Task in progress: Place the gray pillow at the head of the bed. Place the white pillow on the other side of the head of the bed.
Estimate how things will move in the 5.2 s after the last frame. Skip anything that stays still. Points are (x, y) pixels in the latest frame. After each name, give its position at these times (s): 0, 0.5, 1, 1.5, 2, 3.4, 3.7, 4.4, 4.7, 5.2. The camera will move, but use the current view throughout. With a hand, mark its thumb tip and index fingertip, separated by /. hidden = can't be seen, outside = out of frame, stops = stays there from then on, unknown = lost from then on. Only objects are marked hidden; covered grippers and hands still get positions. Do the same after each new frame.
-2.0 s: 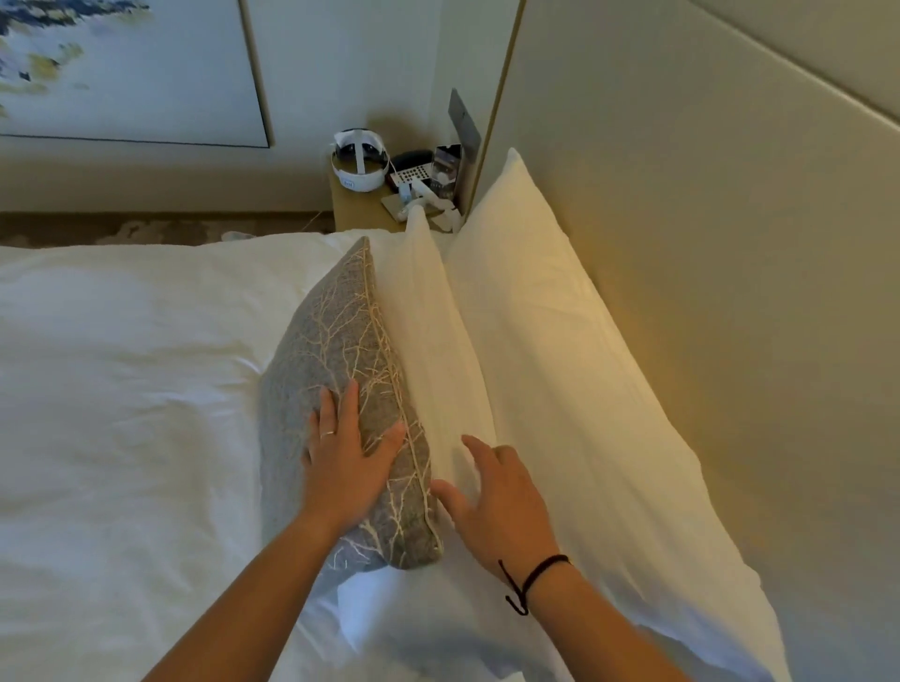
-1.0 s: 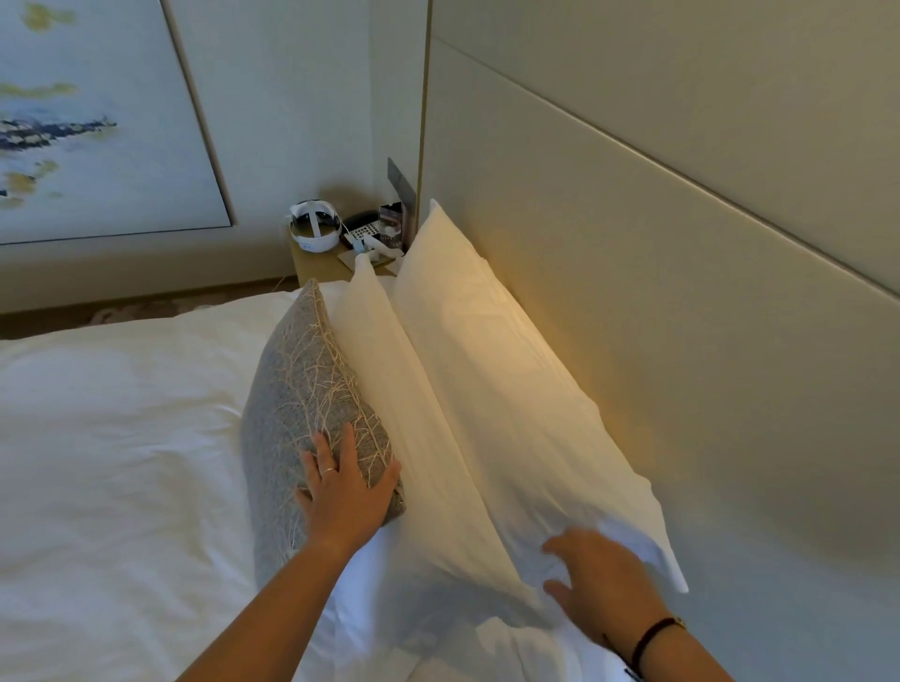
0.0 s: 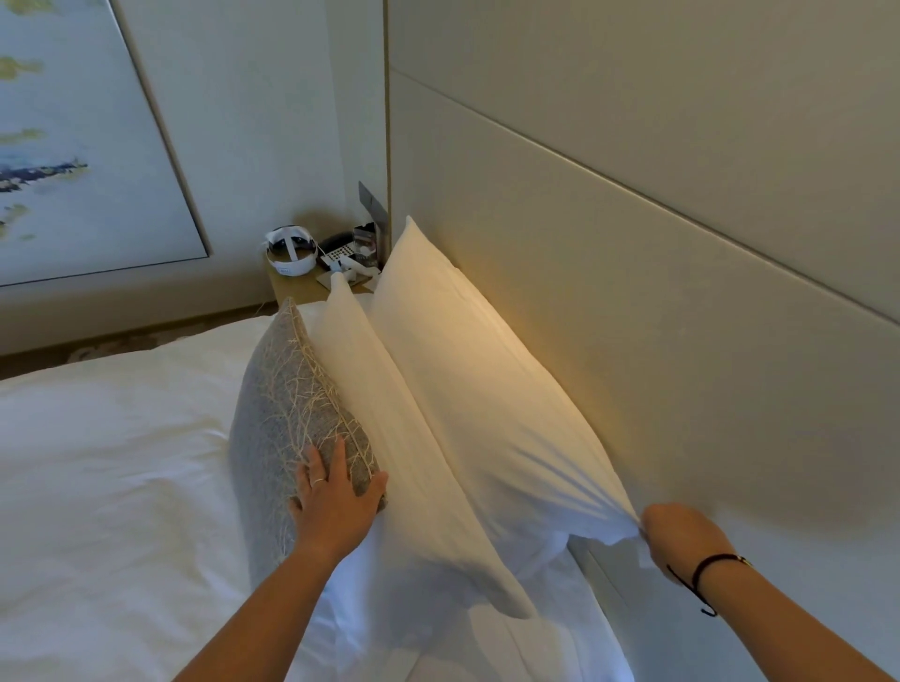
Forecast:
gray branch-patterned pillow: (295, 429) (333, 474) hidden hidden hidden hidden hidden hidden hidden hidden
large white pillow: (485, 401) (456, 414) (456, 414) hidden hidden hidden hidden hidden hidden hidden
left hand: (382, 471)/(334, 438) (513, 577)/(473, 519) outside unknown
right hand: (656, 542)/(655, 537) outside/(734, 668) outside unknown

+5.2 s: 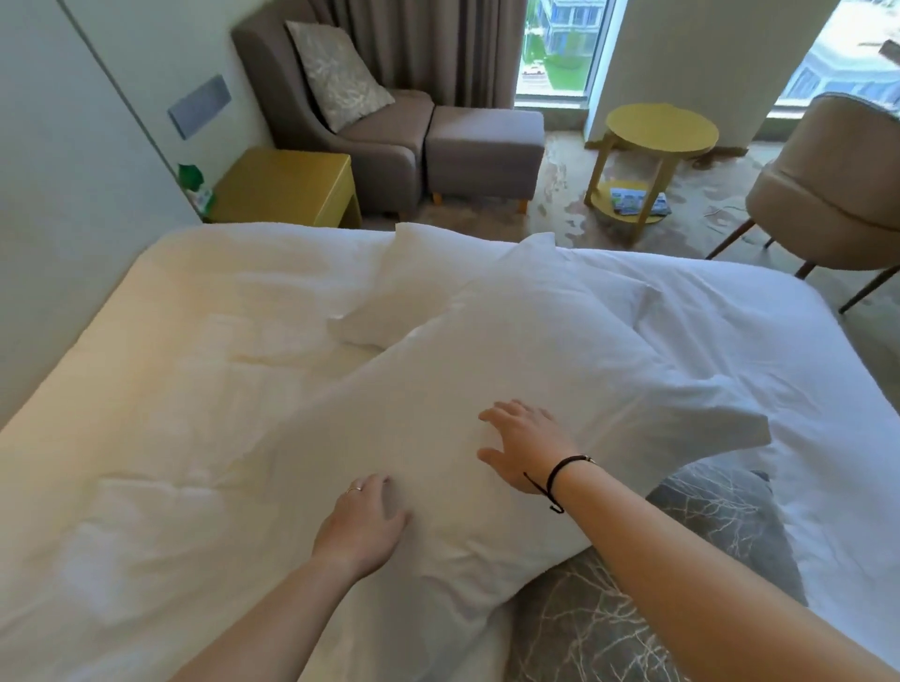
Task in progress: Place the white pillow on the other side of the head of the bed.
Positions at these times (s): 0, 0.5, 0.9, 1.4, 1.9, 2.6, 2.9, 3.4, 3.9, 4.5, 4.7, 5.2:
large white pillow: (485, 429) (504, 429) (520, 431) (542, 478) (534, 508) (508, 507) (373, 516) (184, 580) (207, 571) (210, 547) (218, 545) (176, 468)
left hand: (407, 503)/(385, 476) (382, 380)/(362, 379) (387, 410)/(387, 422) (463, 574)/(456, 581) (389, 523)/(336, 519) (313, 554)/(265, 578) outside outside outside outside outside outside
right hand: (477, 446)/(480, 411) (446, 393)/(449, 363) (460, 416)/(463, 381) (419, 398)/(428, 380) (467, 465)/(491, 441) (442, 450)/(490, 465) (214, 472)/(260, 502) outside (31, 520)/(83, 511) outside/(27, 505) outside/(34, 520) outside

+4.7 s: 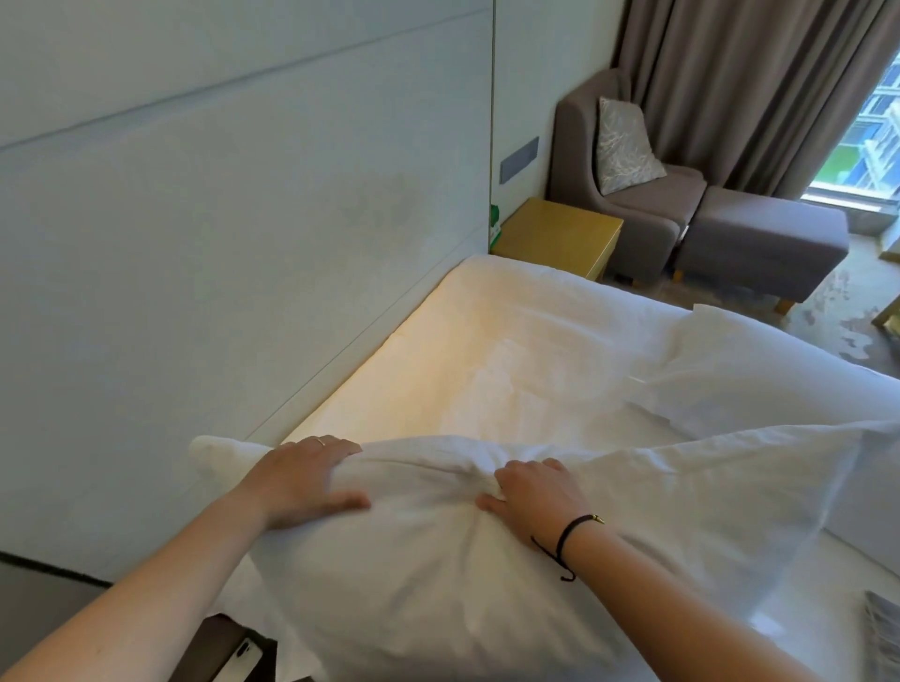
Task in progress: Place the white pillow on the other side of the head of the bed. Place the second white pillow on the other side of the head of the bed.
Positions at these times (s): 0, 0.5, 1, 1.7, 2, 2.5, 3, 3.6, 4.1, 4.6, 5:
large white pillow: (492, 555) (451, 451) (385, 318) (363, 319) (371, 328) (408, 323) stops
small white pillow: (780, 394) (780, 394) (780, 394) (780, 394) (780, 394) (780, 394) (780, 394) (837, 443) (842, 454) (738, 463) (674, 496)
left hand: (372, 499)/(362, 452) (296, 349)/(269, 378) (270, 340)/(264, 357) (239, 312)/(221, 332) (247, 321)/(238, 337) (392, 366)/(394, 342) (544, 474)/(537, 461) (653, 405)/(639, 380) (663, 409)/(651, 412) (595, 494)/(580, 494) (529, 502)/(518, 496)
right hand: (478, 491)/(510, 502) (437, 313)/(457, 333) (298, 321)/(336, 298) (273, 325)/(324, 308) (288, 354)/(330, 333) (438, 404)/(451, 402) (652, 527)/(665, 518) (697, 502)/(719, 484) (713, 539)/(737, 528) (667, 486)/(668, 480) (619, 453)/(630, 439)

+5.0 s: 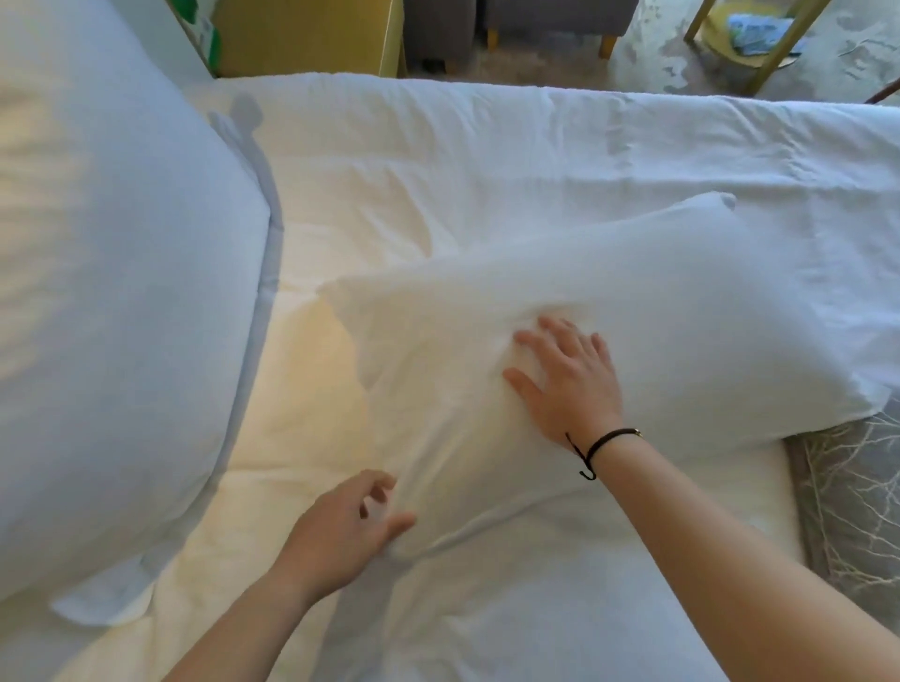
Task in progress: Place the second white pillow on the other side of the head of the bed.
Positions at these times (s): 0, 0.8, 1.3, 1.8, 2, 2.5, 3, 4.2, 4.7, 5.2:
small white pillow: (584, 366) (596, 368) (619, 410) (678, 457) (673, 460) (660, 443) (482, 344) (297, 287) (263, 307) (263, 307)
left hand: (412, 514)/(394, 505) (484, 309)/(423, 306) (480, 478)/(467, 461) (468, 644)/(397, 604) (524, 678)/(451, 566) (513, 622)/(467, 599) (158, 646)/outside (164, 549)/(144, 488) (655, 602)/(663, 556) (741, 658)/(738, 634)
right hand: (510, 370)/(518, 335) (505, 420)/(520, 379) (584, 321)/(592, 303) (617, 501)/(612, 401) (660, 552)/(658, 447) (691, 447)/(697, 449) (452, 235)/(462, 262) (226, 585)/(290, 463) (837, 658)/(883, 625) outside

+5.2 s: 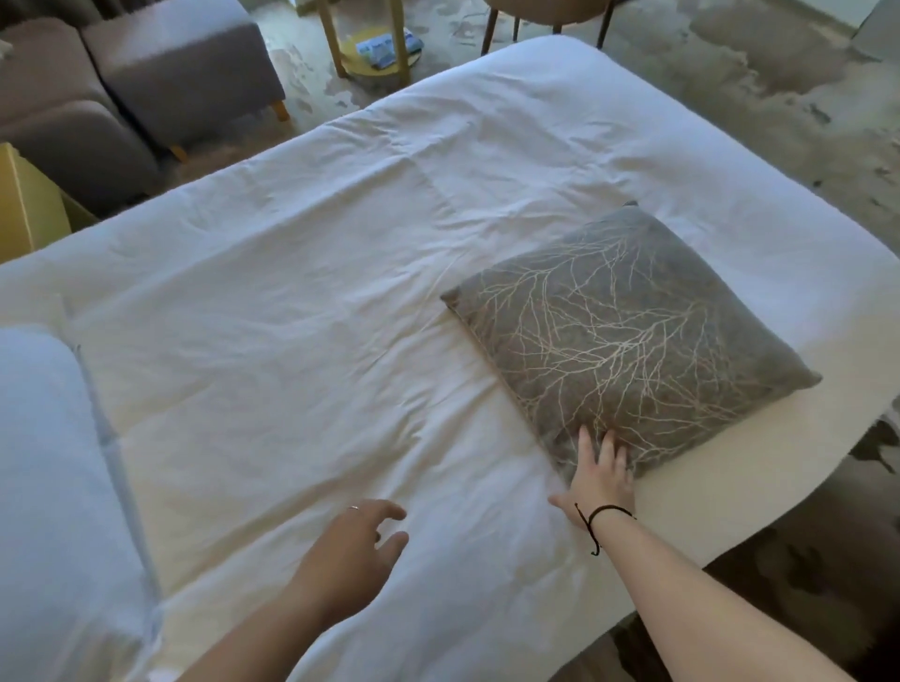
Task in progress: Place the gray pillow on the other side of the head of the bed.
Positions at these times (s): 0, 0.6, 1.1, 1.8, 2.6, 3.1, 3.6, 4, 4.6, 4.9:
gray branch-patterned pillow: (626, 345) (592, 370) (313, 537) (322, 503) outside (28, 429) stops
left hand: (403, 530)/(407, 513) (378, 523)/(378, 522) (109, 594)/(109, 601) (1, 637)/outside outside outside outside outside unknown
right hand: (550, 491)/(590, 426) (496, 453)/(508, 474) (98, 621)/(71, 645) (102, 490)/(142, 476) outside outside outside outside outside outside

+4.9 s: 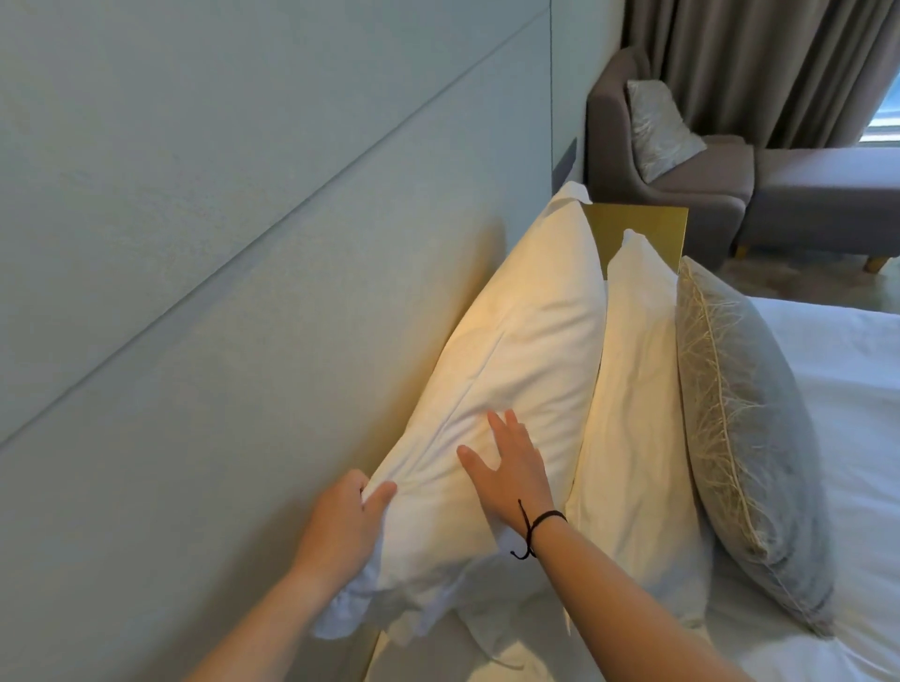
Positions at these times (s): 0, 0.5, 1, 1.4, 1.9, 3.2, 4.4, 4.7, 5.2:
large white pillow: (485, 415) (496, 405) (528, 349) (532, 322) (537, 302) (497, 376) (504, 408) stops
small white pillow: (636, 443) (636, 443) (636, 443) (636, 443) (636, 443) (636, 443) (635, 463) (630, 467) (627, 463)
left hand: (386, 477)/(359, 508) (437, 421)/(425, 442) (530, 291)/(515, 307) (516, 262)/(514, 257) (550, 200)/(550, 160) (460, 321)/(474, 299) (637, 474)/(588, 474) (620, 488)/(595, 509) (563, 511)/(552, 507)
right hand: (462, 444)/(490, 408) (491, 415)/(517, 391) (555, 309)/(577, 297) (565, 287)/(574, 282) (555, 307)/(561, 294) (511, 426)/(545, 387) (605, 576)/(627, 599) (605, 554)/(622, 550) (582, 544)/(580, 507)

